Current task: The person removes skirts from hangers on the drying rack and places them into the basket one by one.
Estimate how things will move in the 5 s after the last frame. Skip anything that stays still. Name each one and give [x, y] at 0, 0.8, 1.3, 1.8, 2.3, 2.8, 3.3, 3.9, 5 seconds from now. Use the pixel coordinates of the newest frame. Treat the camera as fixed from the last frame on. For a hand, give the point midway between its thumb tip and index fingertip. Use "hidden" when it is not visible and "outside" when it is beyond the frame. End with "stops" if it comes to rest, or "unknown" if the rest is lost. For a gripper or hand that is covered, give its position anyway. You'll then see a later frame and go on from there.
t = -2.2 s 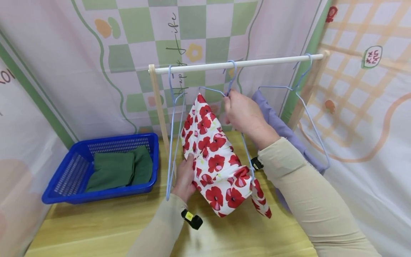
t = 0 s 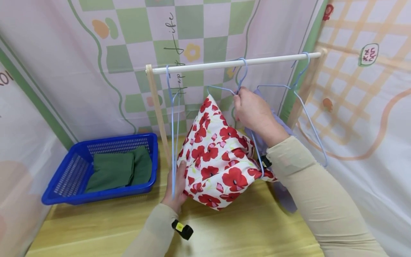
white skirt with red flowers: [215, 158] [218, 158] [219, 160] [221, 160] [222, 160] [223, 160] [223, 160] [223, 160] [218, 172]
light blue wire hanger: [240, 114] [245, 114] [247, 114] [250, 114] [251, 114] [253, 114] [253, 114] stops
left hand: [194, 159] [193, 159] [191, 161] [192, 162] [190, 163] [186, 163] [185, 163] [184, 164] [168, 154]
right hand: [244, 97] [248, 97] [250, 97] [254, 97] [256, 97] [257, 97] [257, 97] [259, 96] [260, 97]

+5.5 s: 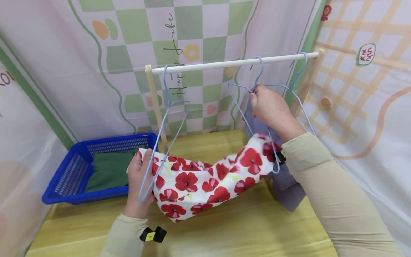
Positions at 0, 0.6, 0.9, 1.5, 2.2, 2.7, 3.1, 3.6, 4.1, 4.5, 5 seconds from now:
white skirt with red flowers: [207, 182] [179, 201] [169, 197] [160, 192] [156, 187] [155, 186] [151, 190] [153, 189] [153, 190] [153, 193] [153, 196]
left hand: [161, 152] [154, 149] [149, 144] [143, 135] [146, 131] [142, 130] [144, 130] [149, 137] [153, 142] [153, 146] [153, 150]

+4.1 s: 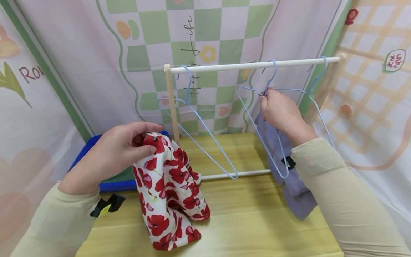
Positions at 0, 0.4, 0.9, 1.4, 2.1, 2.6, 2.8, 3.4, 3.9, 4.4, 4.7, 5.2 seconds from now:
white skirt with red flowers: [167, 187] [167, 191] [167, 194] [164, 192] [168, 188] [168, 185] [168, 183] [163, 181] [154, 191] [146, 190] [144, 189] [141, 185]
left hand: [169, 141] [169, 144] [169, 148] [167, 142] [171, 139] [168, 134] [167, 131] [166, 125] [166, 123] [161, 133] [155, 133] [152, 139]

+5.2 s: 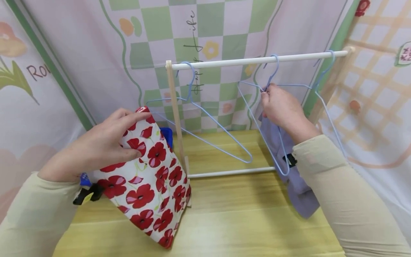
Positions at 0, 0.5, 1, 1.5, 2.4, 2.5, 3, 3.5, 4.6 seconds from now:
white skirt with red flowers: [145, 180] [137, 181] [132, 181] [124, 168] [106, 131] [109, 128] [127, 123] [145, 114] [148, 123]
left hand: [155, 134] [153, 139] [139, 141] [124, 126] [91, 71] [94, 69] [113, 62] [134, 55] [135, 73]

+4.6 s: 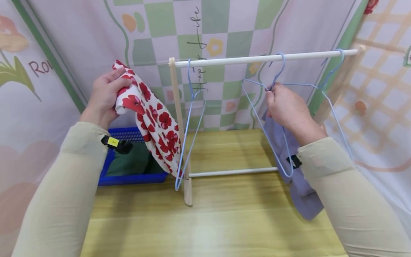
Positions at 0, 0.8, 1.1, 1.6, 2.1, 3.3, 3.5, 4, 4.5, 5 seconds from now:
white skirt with red flowers: [152, 121] [137, 131] [133, 136] [126, 150] [126, 151] [140, 152] [143, 153] [150, 152] [145, 147] [143, 148]
left hand: [138, 70] [111, 96] [105, 104] [103, 125] [103, 129] [139, 131] [145, 133] [158, 139] [166, 146] [169, 151]

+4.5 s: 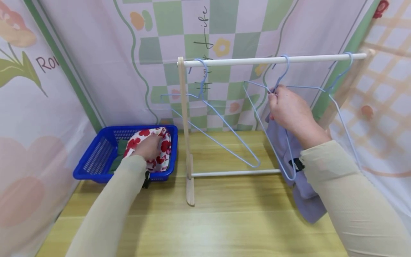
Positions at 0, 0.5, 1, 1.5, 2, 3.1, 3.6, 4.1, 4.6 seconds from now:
light blue wire hanger: [272, 121] [272, 120] [272, 120] [272, 121] [271, 120] [265, 122] [255, 123] [246, 123] [240, 123]
left hand: [170, 145] [173, 151] [175, 149] [176, 150] [177, 152] [179, 153] [178, 151] [182, 144] [186, 127]
right hand: [278, 92] [278, 92] [277, 92] [277, 93] [277, 93] [271, 95] [261, 98] [252, 100] [246, 100]

